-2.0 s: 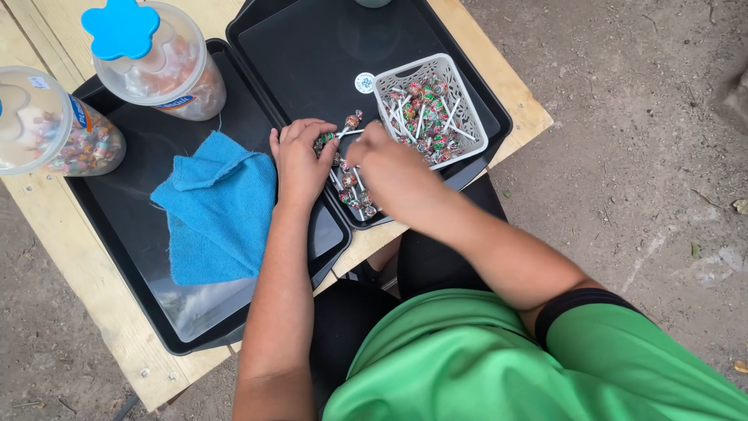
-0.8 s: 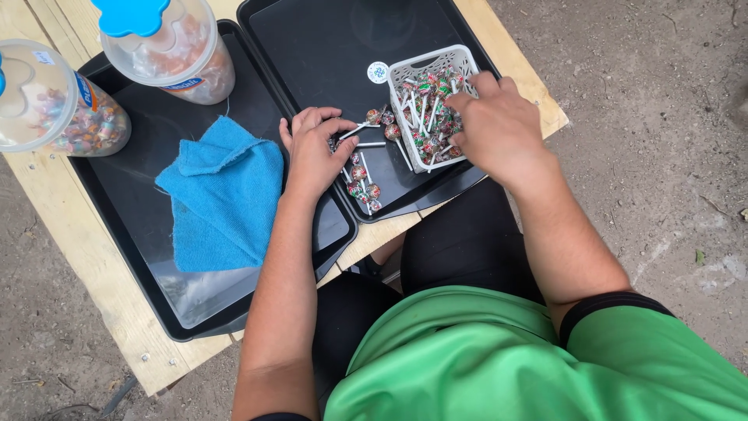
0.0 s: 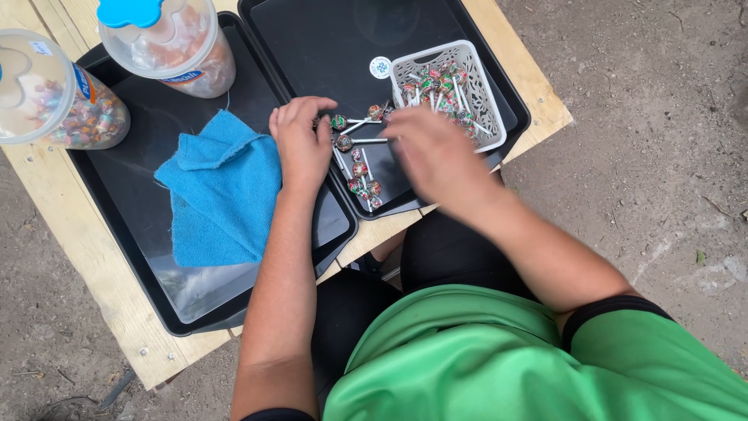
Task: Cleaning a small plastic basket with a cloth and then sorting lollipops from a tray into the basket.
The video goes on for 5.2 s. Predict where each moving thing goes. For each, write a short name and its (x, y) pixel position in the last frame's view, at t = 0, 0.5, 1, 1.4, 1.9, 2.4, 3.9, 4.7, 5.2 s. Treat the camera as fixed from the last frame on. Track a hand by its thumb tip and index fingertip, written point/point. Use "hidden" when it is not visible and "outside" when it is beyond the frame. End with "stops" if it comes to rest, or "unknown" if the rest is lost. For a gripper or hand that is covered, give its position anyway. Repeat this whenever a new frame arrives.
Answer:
orange wrapped lollipop: (374, 113) (412, 123) (452, 133) hidden hidden hidden hidden hidden hidden
green wrapped lollipop: (338, 122) (334, 122) (347, 122) (344, 122) (422, 75) hidden hidden hidden hidden
red wrapped lollipop: hidden hidden hidden hidden hidden hidden hidden (319, 113) (397, 137)
left hand: (325, 118)/(334, 108) (337, 130)/(340, 102) (348, 129)/(356, 111) (365, 130)/(359, 102) (344, 117)/(345, 107) (332, 121)/(336, 111) (328, 138)/(334, 120) (328, 110)/(327, 96) (381, 151)/(378, 122)
right hand: (401, 145)/(383, 136) (354, 133)/(348, 116) (466, 113)/(461, 82) (367, 157)/(354, 134) (440, 103)/(428, 88) (387, 170)/(369, 126) (347, 144)/(338, 141) (457, 137)/(453, 135) (415, 131)/(409, 123)

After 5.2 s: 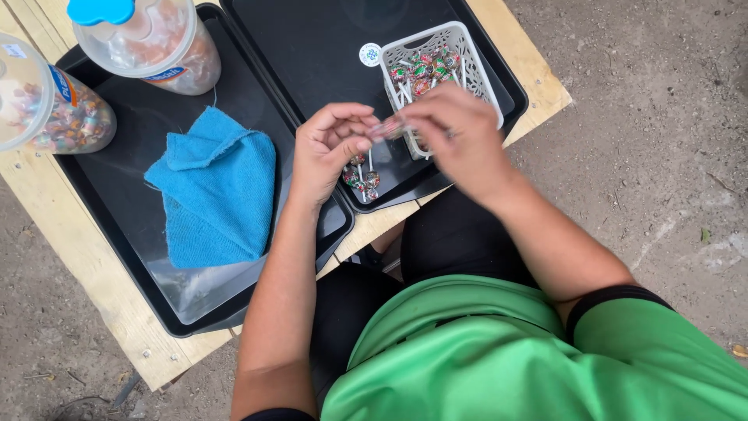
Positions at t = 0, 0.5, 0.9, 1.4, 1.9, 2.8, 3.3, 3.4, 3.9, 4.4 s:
red wrapped lollipop: (358, 158) (352, 153) (348, 149) (338, 130) (345, 121) hidden hidden hidden hidden hidden
red and green lollipop bunch: (353, 179) (353, 179) (353, 179) (353, 179) (353, 179) (353, 179) (374, 180) (415, 118) hidden hidden
left hand: (372, 142)/(368, 111) (366, 159)/(366, 140) (359, 159)/(359, 145) (337, 132)/(344, 121) (341, 127)/(352, 110) (320, 111)/(328, 104) (323, 116)/(330, 106) (322, 116)/(333, 105) (367, 169)/(364, 157) (411, 124)/(406, 89)
right hand: (407, 119)/(400, 112) (475, 74)/(470, 69) (384, 177)/(368, 173) (442, 115)/(436, 98) (394, 146)/(381, 128) (372, 162)/(358, 163) (384, 189)/(362, 174) (426, 132)/(411, 114) (493, 89)/(487, 69) (463, 114)/(458, 63)

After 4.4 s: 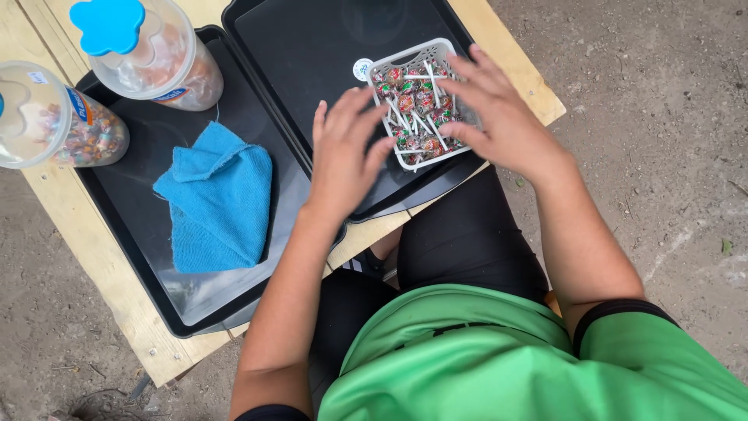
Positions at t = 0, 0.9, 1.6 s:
left hand: (393, 140)/(387, 107) (425, 178)/(414, 156) (255, 199)/(224, 168)
right hand: (442, 130)/(436, 82) (422, 147)/(399, 82) (457, 124)/(467, 75)

